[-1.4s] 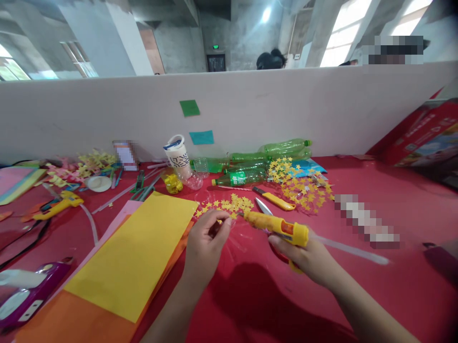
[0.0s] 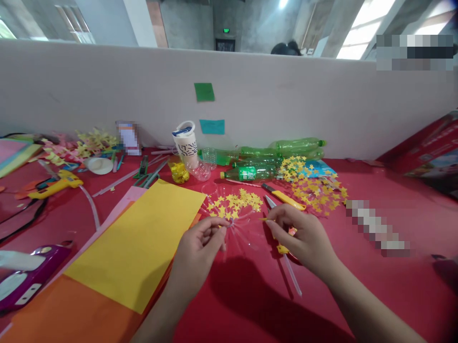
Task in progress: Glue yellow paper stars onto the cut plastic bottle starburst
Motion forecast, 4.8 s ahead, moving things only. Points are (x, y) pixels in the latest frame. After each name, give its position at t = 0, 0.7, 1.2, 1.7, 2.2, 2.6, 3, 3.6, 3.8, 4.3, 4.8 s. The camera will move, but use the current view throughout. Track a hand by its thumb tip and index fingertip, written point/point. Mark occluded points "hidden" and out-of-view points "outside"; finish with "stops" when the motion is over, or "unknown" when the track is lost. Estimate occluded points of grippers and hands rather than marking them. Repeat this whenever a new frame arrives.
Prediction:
yellow paper star: (264, 220) (237, 235) (236, 232) (236, 233) (230, 228) (226, 225) (224, 229) stops
left hand: (228, 228)/(231, 226) (232, 235)/(237, 232) (234, 238)/(239, 232) (235, 236)/(238, 234) (235, 233)/(236, 238) (227, 231)/(228, 224) (217, 230)/(215, 224) (218, 216)/(215, 212) (230, 204)/(229, 200) (228, 208)/(229, 205) (221, 202)/(220, 200)
right hand: (270, 224)/(269, 227) (244, 236)/(243, 236) (243, 231)/(243, 234) (242, 233)/(240, 234) (244, 235)/(240, 235) (254, 226)/(250, 227) (259, 223)/(257, 223) (267, 201)/(271, 208) (264, 197)/(263, 197) (254, 201)/(253, 198) (255, 191)/(254, 188)

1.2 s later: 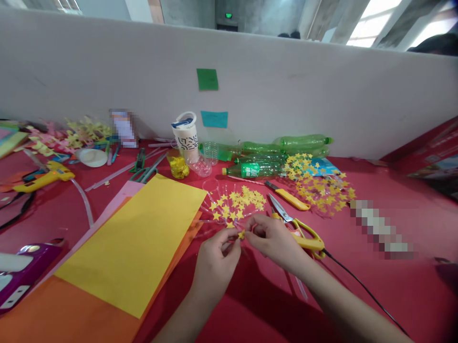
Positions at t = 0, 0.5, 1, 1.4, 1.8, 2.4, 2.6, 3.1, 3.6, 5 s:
yellow paper star: (241, 234) (241, 235) (235, 230) (230, 226) (229, 231) (229, 231) (232, 232) (231, 230) (230, 231) (209, 229)
left hand: (239, 240)/(243, 234) (239, 238)/(243, 236) (240, 235)/(241, 240) (232, 233)/(232, 225) (221, 232)/(219, 225) (223, 218)/(219, 213) (238, 205)/(236, 201) (235, 209)/(236, 206) (227, 203)/(226, 200) (213, 195)/(214, 195)
right hand: (249, 233)/(248, 236) (247, 235)/(245, 236) (249, 237)/(245, 237) (261, 228)/(257, 229) (265, 225)/(264, 225) (274, 201)/(277, 208) (269, 196)/(267, 195) (257, 200)/(256, 196) (259, 189)/(258, 186) (250, 203)/(252, 207)

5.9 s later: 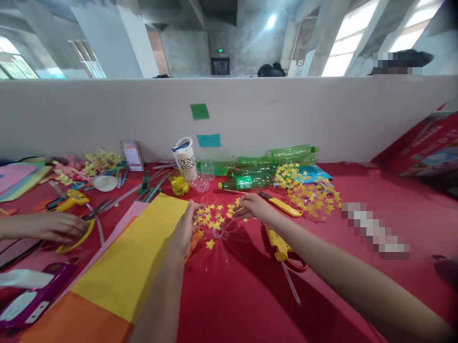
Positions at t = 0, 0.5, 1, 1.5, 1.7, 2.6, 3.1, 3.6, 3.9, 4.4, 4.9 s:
yellow hot glue gun: (278, 245) (278, 245) (278, 245) (278, 242) (277, 237) (288, 237) (287, 237) (288, 237) (289, 238) (288, 238) (282, 241)
clear plastic bottle starburst: (218, 232) (223, 229) (227, 230) stops
yellow paper star: (210, 244) (219, 236) hidden hidden hidden hidden hidden hidden hidden hidden hidden
yellow paper star: hidden (244, 196) (241, 217) (233, 216) (236, 219) (237, 220) (237, 220) (237, 220) (238, 220) (233, 222) (241, 233)
left hand: (193, 202)/(205, 206) (200, 205)/(206, 208) (243, 224)/(244, 230) (234, 222)/(233, 226) (237, 223)/(236, 228) (235, 224)/(236, 232) (235, 223)/(235, 232) (236, 224)/(237, 232) (235, 223)/(237, 232) (232, 226)/(233, 235) (239, 239)/(239, 251)
right hand: (240, 204)/(241, 205) (243, 195)/(243, 197) (246, 221)/(244, 223) (299, 254)/(283, 241) (293, 247)/(281, 238) (274, 245)/(269, 250) (275, 246)/(269, 251) (275, 247)/(266, 247) (276, 247)/(267, 249) (289, 243)/(286, 243) (283, 238)/(274, 233)

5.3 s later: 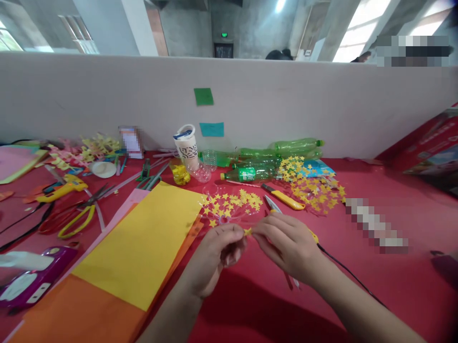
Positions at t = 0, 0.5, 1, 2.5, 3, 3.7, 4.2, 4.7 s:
yellow paper star: (213, 223) (213, 223) (212, 223) (210, 218) (210, 216) (208, 213) hidden hidden
yellow paper star: (248, 232) (238, 225) (239, 215) (234, 223) stops
left hand: (241, 233)/(241, 246) (225, 237)/(227, 230) (253, 246)/(238, 219) (241, 229)/(245, 228) (242, 228)/(246, 227) (230, 235)/(228, 218) (212, 223)/(208, 213) (223, 205)/(220, 195)
right hand: (259, 234)/(255, 236) (248, 225)/(252, 229) (249, 217)/(251, 219) (246, 225)/(247, 227) (240, 224)/(245, 226) (252, 218)/(246, 211) (248, 236)/(245, 238) (254, 227)/(246, 218)

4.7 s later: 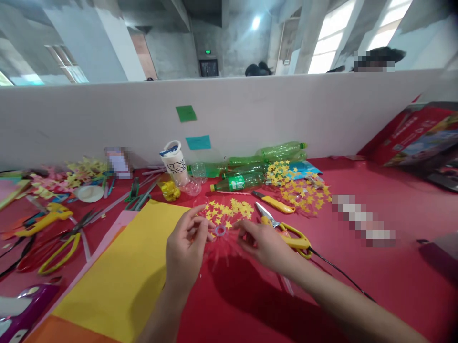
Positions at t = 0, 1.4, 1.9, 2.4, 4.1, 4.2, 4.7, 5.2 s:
yellow hot glue gun: (285, 240) (285, 240) (285, 240) (285, 240) (280, 222) (279, 233) (290, 253) (288, 249)
yellow paper star: hidden hidden hidden (238, 195) (229, 225) (228, 228) (232, 230) (231, 231)
left hand: (207, 220)/(205, 209) (210, 231)/(213, 220) (211, 226)/(213, 218) (210, 232)/(213, 222) (230, 226)/(229, 230) (227, 229)/(228, 232) (230, 236)/(232, 241) (229, 236)/(232, 238)
right hand: (243, 238)/(235, 229) (238, 202)/(238, 198) (236, 202)/(236, 199) (236, 194)/(235, 192) (272, 234)/(268, 225) (266, 246)/(262, 238) (276, 266)/(267, 256) (275, 263)/(268, 246)

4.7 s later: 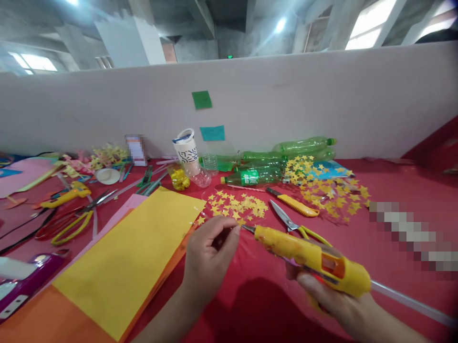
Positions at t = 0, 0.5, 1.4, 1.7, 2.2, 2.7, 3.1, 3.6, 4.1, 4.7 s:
yellow hot glue gun: (316, 262) (312, 257) (310, 257) (310, 257) (300, 227) (295, 250) stops
yellow paper star: (240, 222) (240, 223) (241, 222) (241, 222) (237, 220) (248, 237) (247, 237) (258, 224) (241, 241) (241, 238)
left hand: (237, 229)/(240, 235) (237, 228)/(240, 232) (236, 228)/(240, 231) (236, 229)/(240, 233) (232, 225)/(235, 230) (245, 240)/(241, 249) (243, 240)/(237, 254) (234, 252)/(237, 241) (234, 241)/(242, 234) (237, 241)/(242, 237)
right hand: (297, 276)/(283, 262) (294, 272)/(284, 250) (293, 272)/(285, 252) (293, 271)/(285, 253) (313, 241)/(304, 236) (275, 247)/(268, 245) (260, 245)/(255, 250) (263, 227)/(264, 230) (255, 245)/(250, 246) (248, 239)/(249, 241)

